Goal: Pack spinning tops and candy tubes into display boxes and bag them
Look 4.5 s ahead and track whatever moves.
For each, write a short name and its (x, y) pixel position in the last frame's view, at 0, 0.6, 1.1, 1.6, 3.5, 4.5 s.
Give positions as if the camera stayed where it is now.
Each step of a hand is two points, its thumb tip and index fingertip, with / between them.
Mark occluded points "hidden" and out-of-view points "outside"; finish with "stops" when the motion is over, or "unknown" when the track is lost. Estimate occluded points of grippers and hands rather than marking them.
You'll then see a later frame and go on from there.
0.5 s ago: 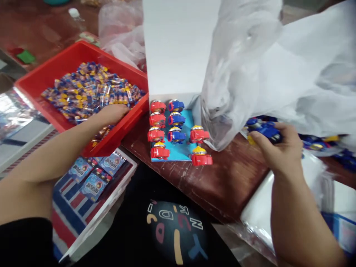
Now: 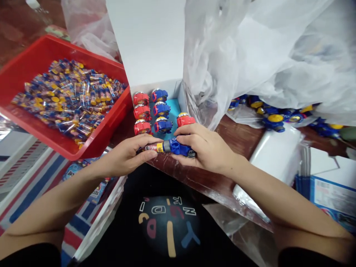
blue spinning top launcher: (180, 148) (183, 126) (183, 140) (169, 146) (170, 140) (170, 140)
blue spinning top launcher: hidden hidden hidden hidden (200, 108) (187, 104)
candy tube: (155, 148) (149, 135) (163, 140) hidden hidden hidden
left hand: (157, 154)/(165, 144) (153, 141)/(160, 132) (151, 152)/(157, 145) (156, 152)/(154, 146) unknown
right hand: (171, 157)/(174, 144) (191, 149)/(175, 125) (200, 145)/(188, 127) (174, 149)/(168, 145) (191, 116)/(191, 94) (195, 115)/(189, 85)

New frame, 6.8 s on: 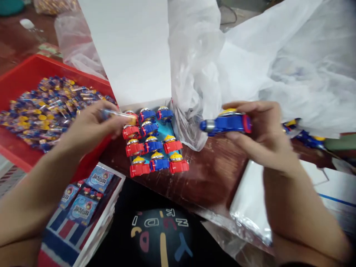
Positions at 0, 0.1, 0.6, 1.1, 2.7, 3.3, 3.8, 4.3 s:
blue spinning top launcher: (229, 123) (192, 136) (189, 135) (186, 122) (171, 131) (168, 128) (168, 128) hidden
candy tube: (118, 116) (152, 140) (165, 143) hidden hidden hidden hidden hidden
left hand: (124, 119)/(116, 118) (158, 142)/(153, 136) (160, 148)/(172, 135) (167, 149)/(168, 136) (167, 151)/(173, 151) (153, 145)/(154, 136) (107, 106)/(108, 91) unknown
right hand: (224, 140)/(238, 116) (195, 148)/(197, 121) (179, 147)/(182, 126) (188, 129)/(182, 113) (173, 135)/(165, 129) (175, 157)/(171, 138) (186, 168)/(185, 125) (205, 177)/(198, 167)

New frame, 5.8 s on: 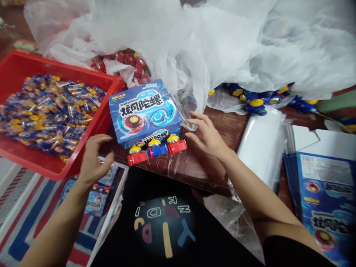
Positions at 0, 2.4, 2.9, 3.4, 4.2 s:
clear plastic bag: hidden hidden outside (194, 259) (172, 256)

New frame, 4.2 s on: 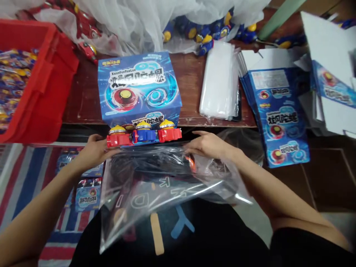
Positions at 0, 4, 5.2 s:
blue display box: (139, 95) (138, 54) (118, 9)
clear plastic bag: (164, 189) (141, 44) (129, 25)
right hand: (183, 151)/(180, 150) outside outside

